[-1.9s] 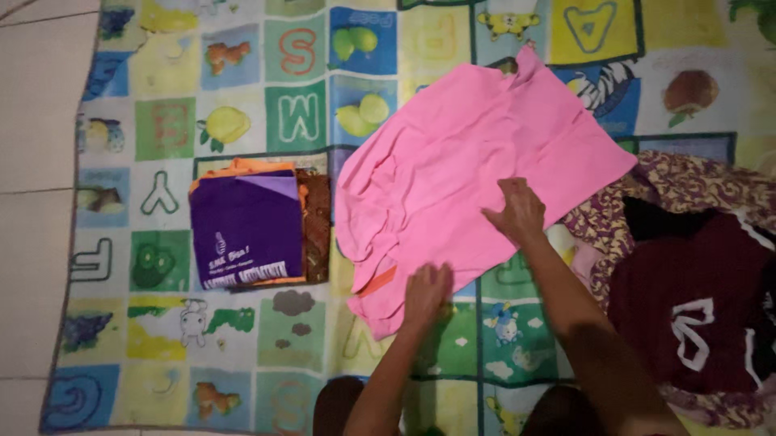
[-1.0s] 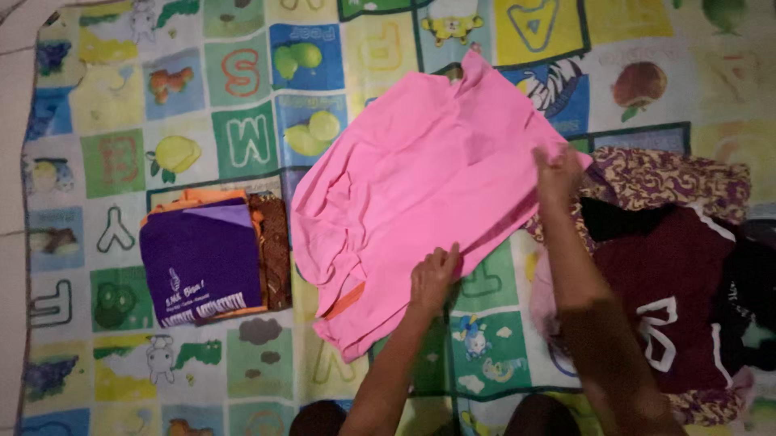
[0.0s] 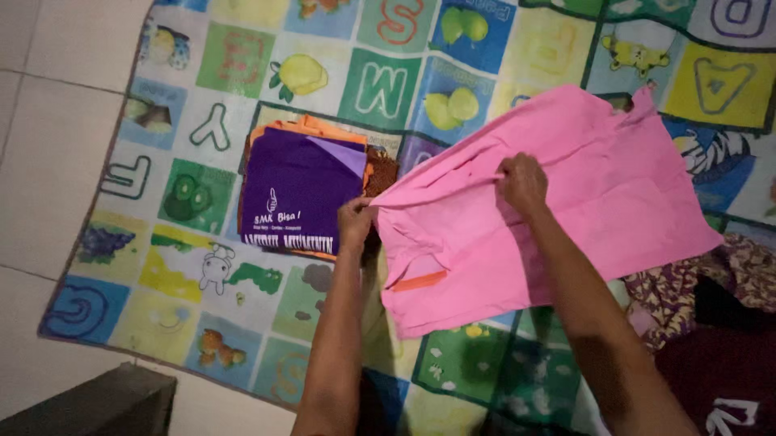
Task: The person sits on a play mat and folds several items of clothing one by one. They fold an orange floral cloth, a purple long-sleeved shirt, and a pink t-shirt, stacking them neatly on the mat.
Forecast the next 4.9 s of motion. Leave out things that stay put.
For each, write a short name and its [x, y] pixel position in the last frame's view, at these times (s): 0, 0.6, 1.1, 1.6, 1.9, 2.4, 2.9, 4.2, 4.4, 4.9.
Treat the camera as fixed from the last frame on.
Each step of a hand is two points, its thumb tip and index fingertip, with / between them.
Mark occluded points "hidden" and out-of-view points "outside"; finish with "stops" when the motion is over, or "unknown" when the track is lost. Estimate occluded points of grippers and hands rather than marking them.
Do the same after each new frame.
pink t-shirt: [540, 206] [542, 202] [543, 201] [543, 200] [542, 204] [541, 213] [558, 223] [544, 214] [548, 211] [549, 218]
left hand: [373, 205]/[375, 199] [423, 239]/[408, 225] [388, 270]/[393, 260] [386, 267]/[381, 258] [392, 200]/[376, 182] [373, 225]/[376, 223] [410, 261]/[401, 261] [557, 223]/[568, 203] [561, 238]/[571, 212] [548, 240]/[536, 203]
right hand: [500, 179]/[499, 170] [506, 172]/[510, 164] [509, 171]/[512, 166] [508, 174]/[509, 168] [513, 179]/[511, 169] [530, 205]/[529, 198] [550, 229]/[545, 224] [693, 172]/[694, 167] [713, 157]/[732, 147] [604, 181]/[636, 154]

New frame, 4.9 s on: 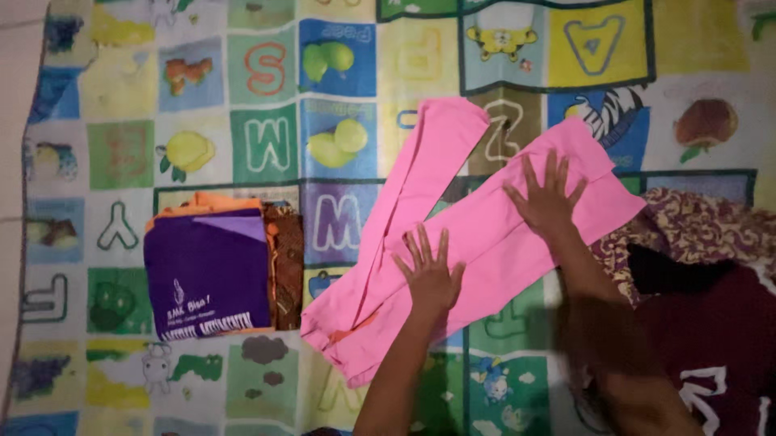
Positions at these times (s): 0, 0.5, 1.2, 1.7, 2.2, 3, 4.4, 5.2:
pink t-shirt: [461, 242] [463, 243] [451, 269] [467, 265] [472, 263] [480, 268] [471, 268] [446, 274]
left hand: [464, 266]/[443, 231] [372, 307]/[349, 286] [353, 323]/[349, 310] [350, 320]/[350, 316] [412, 298]/[410, 287] [498, 244]/[500, 234] [527, 288]/[524, 247] [514, 289]/[510, 250]
right hand: [502, 191]/[524, 157] [416, 188]/[402, 174] [484, 283]/[482, 278] [500, 245]/[504, 240] [562, 242]/[574, 224] [616, 271]/[621, 269] [554, 217]/[572, 190] [558, 214]/[574, 180]

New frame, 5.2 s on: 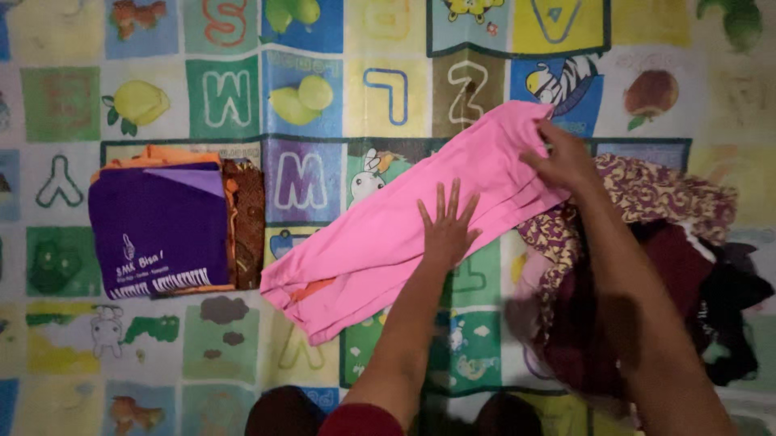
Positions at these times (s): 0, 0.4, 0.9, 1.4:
pink t-shirt: [415, 220] [399, 242] [385, 245] [391, 252]
left hand: [479, 233]/[475, 195] [379, 232]/[396, 225] [392, 245]/[372, 227] [437, 242]/[419, 210]
right hand: [520, 157]/[536, 123] [426, 238]/[417, 211] [445, 236]/[454, 202] [460, 229]/[473, 196]

